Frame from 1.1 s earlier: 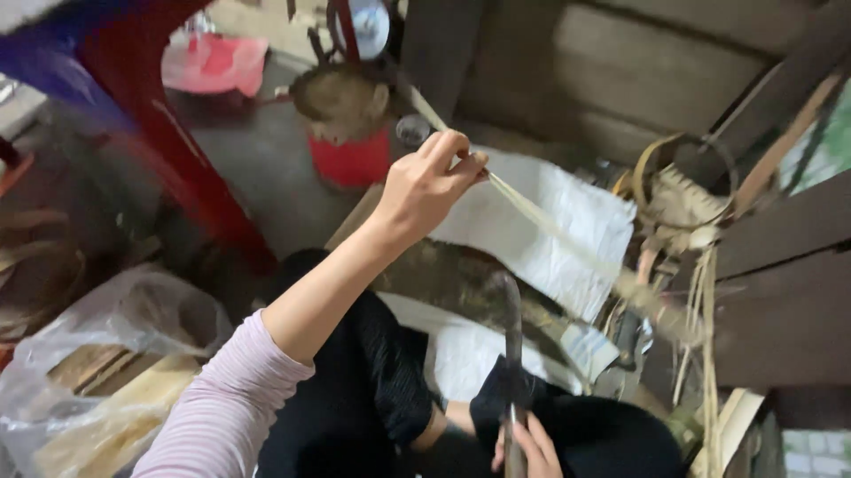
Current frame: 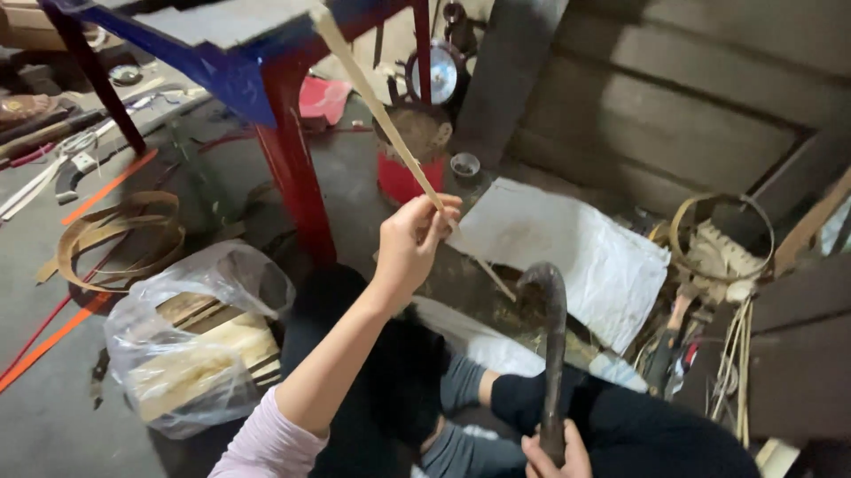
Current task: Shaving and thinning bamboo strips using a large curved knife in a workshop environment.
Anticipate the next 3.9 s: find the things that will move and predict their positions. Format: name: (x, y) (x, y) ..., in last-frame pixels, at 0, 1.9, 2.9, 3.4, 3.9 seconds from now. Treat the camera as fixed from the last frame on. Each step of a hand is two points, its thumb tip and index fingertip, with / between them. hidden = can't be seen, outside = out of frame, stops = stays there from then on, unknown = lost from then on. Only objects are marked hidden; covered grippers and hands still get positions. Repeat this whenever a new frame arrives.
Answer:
large curved knife: (553, 378) (646, 178) (637, 184) (633, 204) (659, 255)
long bamboo strip: (406, 157) (551, 174) (562, 179) (564, 179) (572, 195)
left hand: (447, 211)/(458, 205) (530, 213)/(519, 214) (534, 216)/(522, 217) (534, 217)/(522, 218) (535, 228)/(525, 228)
right hand: (521, 434)/(534, 430) (622, 279)/(655, 240) (617, 279)/(650, 244) (612, 309)/(648, 271) (688, 333)/(648, 340)

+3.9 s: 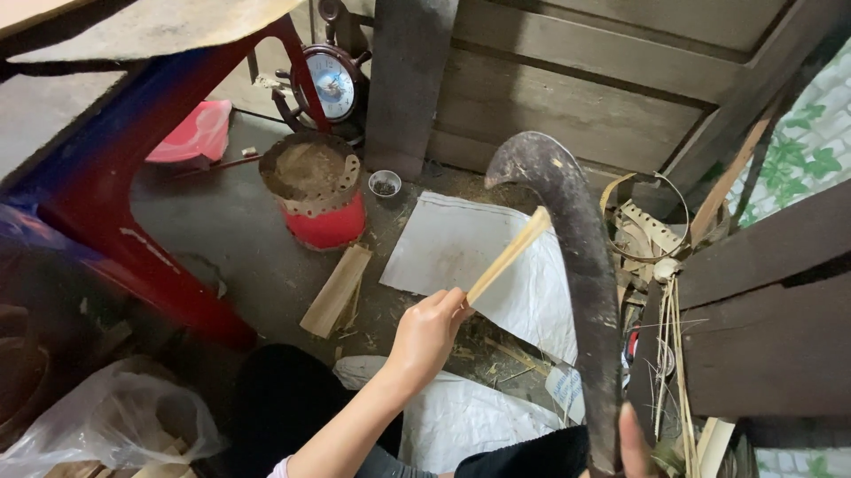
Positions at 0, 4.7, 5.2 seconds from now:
large curved knife: (596, 312) (531, 344) (473, 357)
long bamboo strip: (499, 266) (489, 241) (452, 234)
left hand: (466, 308)/(455, 314) (432, 329)/(424, 337) (391, 378)/(379, 338)
right hand: (636, 412)/(598, 405) (533, 457)/(548, 389) (479, 446)/(488, 380)

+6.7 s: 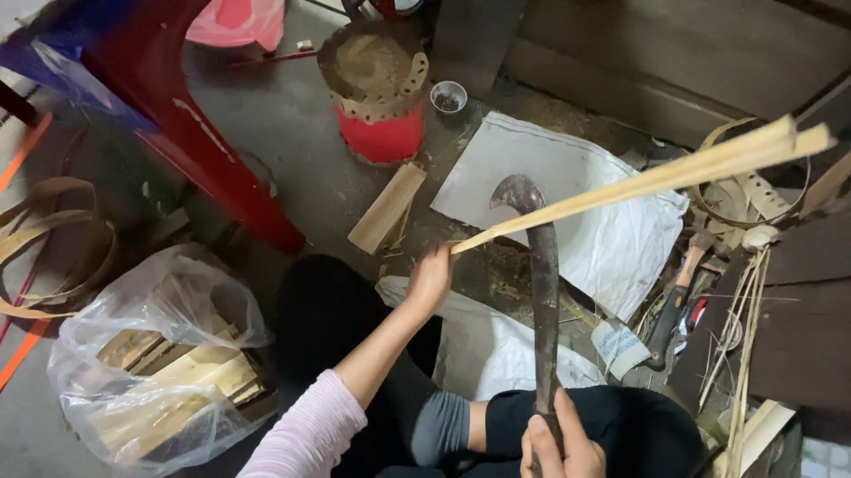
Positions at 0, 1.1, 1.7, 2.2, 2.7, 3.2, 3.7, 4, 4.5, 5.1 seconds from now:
large curved knife: (545, 332) (527, 304) (528, 297) (530, 292) (503, 308) (505, 321) (500, 305) (504, 312) (505, 318) (495, 315)
long bamboo strip: (612, 193) (576, 161) (530, 174) (575, 143) (515, 190) (549, 205) (517, 200) (531, 232) (543, 254) (536, 239)
left hand: (455, 257)/(451, 241) (391, 307)/(382, 279) (392, 307)/(381, 283) (392, 306)/(383, 282) (464, 237)/(455, 195) (539, 207)/(543, 199) (430, 240)/(375, 153) (433, 259)/(384, 188) (457, 277)/(428, 214) (483, 247)/(459, 194)
right hand: (540, 418)/(547, 387) (516, 355)/(532, 326) (517, 353)/(528, 326) (516, 357)/(518, 347) (500, 369)/(514, 339) (503, 381)/(509, 340) (494, 368)/(505, 335) (499, 357)/(511, 327) (499, 370)/(510, 340) (492, 364)/(503, 330)

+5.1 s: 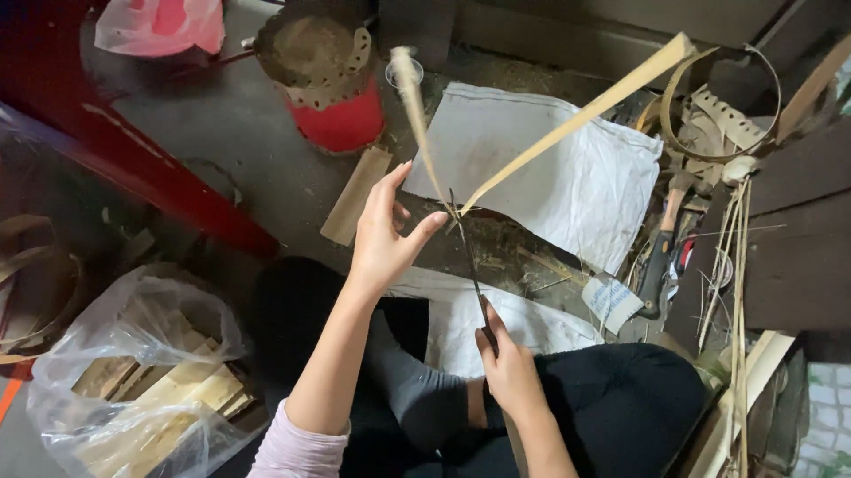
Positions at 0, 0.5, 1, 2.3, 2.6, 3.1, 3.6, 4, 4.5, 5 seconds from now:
large curved knife: (476, 285) (471, 274) (468, 293) (449, 299) (456, 313) (478, 311) (517, 309) (541, 310) (525, 315) (542, 306)
long bamboo strip: (485, 190) (503, 114) (534, 119) (617, 203) (543, 305) stops
thin bamboo strip: hidden hidden hidden (488, 152) (484, 180) (479, 214) (440, 207) (405, 207) (457, 236) (588, 245)
left hand: (444, 213)/(413, 163) (484, 171)/(464, 185) (448, 200)/(371, 105) (459, 215)/(399, 113) (477, 245)/(470, 193) (449, 297)/(436, 280) (420, 264)/(430, 276) (412, 261)/(421, 271) (457, 333)/(476, 340) (515, 367)/(529, 366)
right hand: (479, 334)/(488, 299) (475, 331)/(481, 293) (472, 330)/(476, 298) (454, 333)/(460, 302) (453, 335)/(460, 303) (475, 340)/(480, 305) (505, 345)/(524, 308) (529, 351)/(554, 315) (515, 355)/(555, 323) (529, 327)/(574, 294)

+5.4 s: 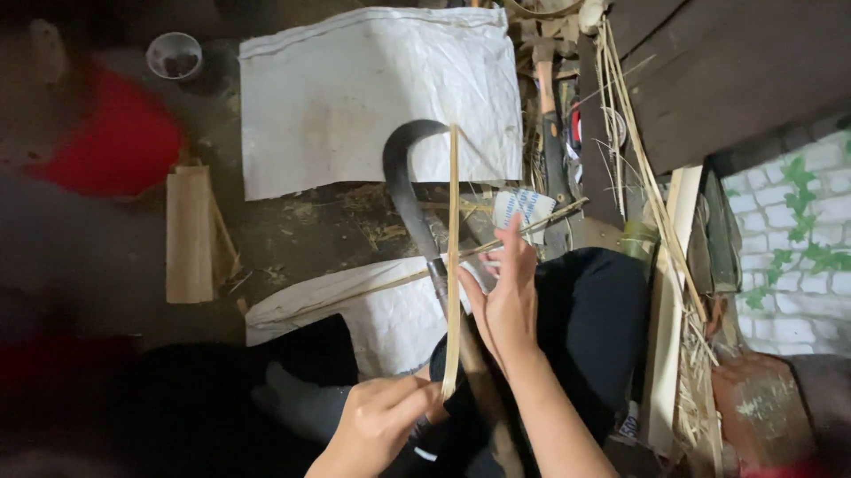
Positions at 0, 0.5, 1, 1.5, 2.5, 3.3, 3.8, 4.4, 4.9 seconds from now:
large curved knife: (433, 259) (433, 259) (433, 259) (425, 250) (481, 254) (329, 332) (479, 180) (373, 348) (362, 328)
long bamboo strip: (425, 274) (425, 274) (425, 274) (404, 280) (213, 114) (232, 148) (181, 213) outside (7, 199)
thin bamboo strip: (453, 259) (481, 342) (658, 196) (611, 188) stops
left hand: (428, 394)/(430, 407) (307, 447)/(318, 458) (337, 344)/(329, 321) (365, 292)/(367, 286) (205, 347)/(221, 337) (236, 326)/(251, 363) (208, 350)/(238, 354) (129, 271)/(162, 244) (170, 280)/(190, 256)
right hand: (461, 269)/(518, 218) (535, 298)/(543, 289) (568, 207)/(574, 213) (411, 262)/(435, 230) (508, 378)/(461, 348) (374, 377)/(383, 341) (478, 243)/(473, 231) (387, 376)/(402, 350) (386, 351)/(397, 321)

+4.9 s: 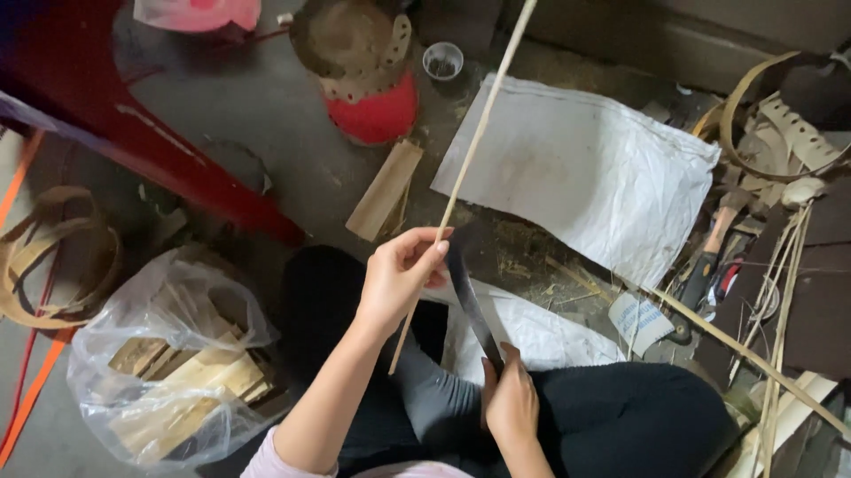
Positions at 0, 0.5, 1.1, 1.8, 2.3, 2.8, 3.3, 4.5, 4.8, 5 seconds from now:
large curved knife: (484, 335) (482, 326) (500, 343) (500, 343) (500, 343) (500, 343) (500, 343) (500, 343) (486, 331) (480, 320)
long bamboo strip: (460, 183) (570, 134) (659, 263) (647, 293) (662, 303) (638, 313) (681, 310) (523, 220) (492, 208) (502, 189)
left hand: (444, 244)/(453, 234) (449, 277)/(449, 273) (478, 345)/(477, 339) (474, 346)/(477, 347) (464, 322)/(457, 281) (435, 266)/(440, 254) (429, 271)/(424, 241) (485, 340)/(501, 294) (464, 320)/(473, 268) (456, 316)/(452, 247)
right hand: (487, 362)/(504, 345) (478, 348)/(503, 323) (622, 279)/(597, 266) (625, 293)/(599, 301) (662, 301)/(651, 297) (721, 332)/(705, 331) (710, 319)/(683, 308) (519, 302)/(543, 277) (469, 324)/(498, 295) (474, 330)/(486, 305)

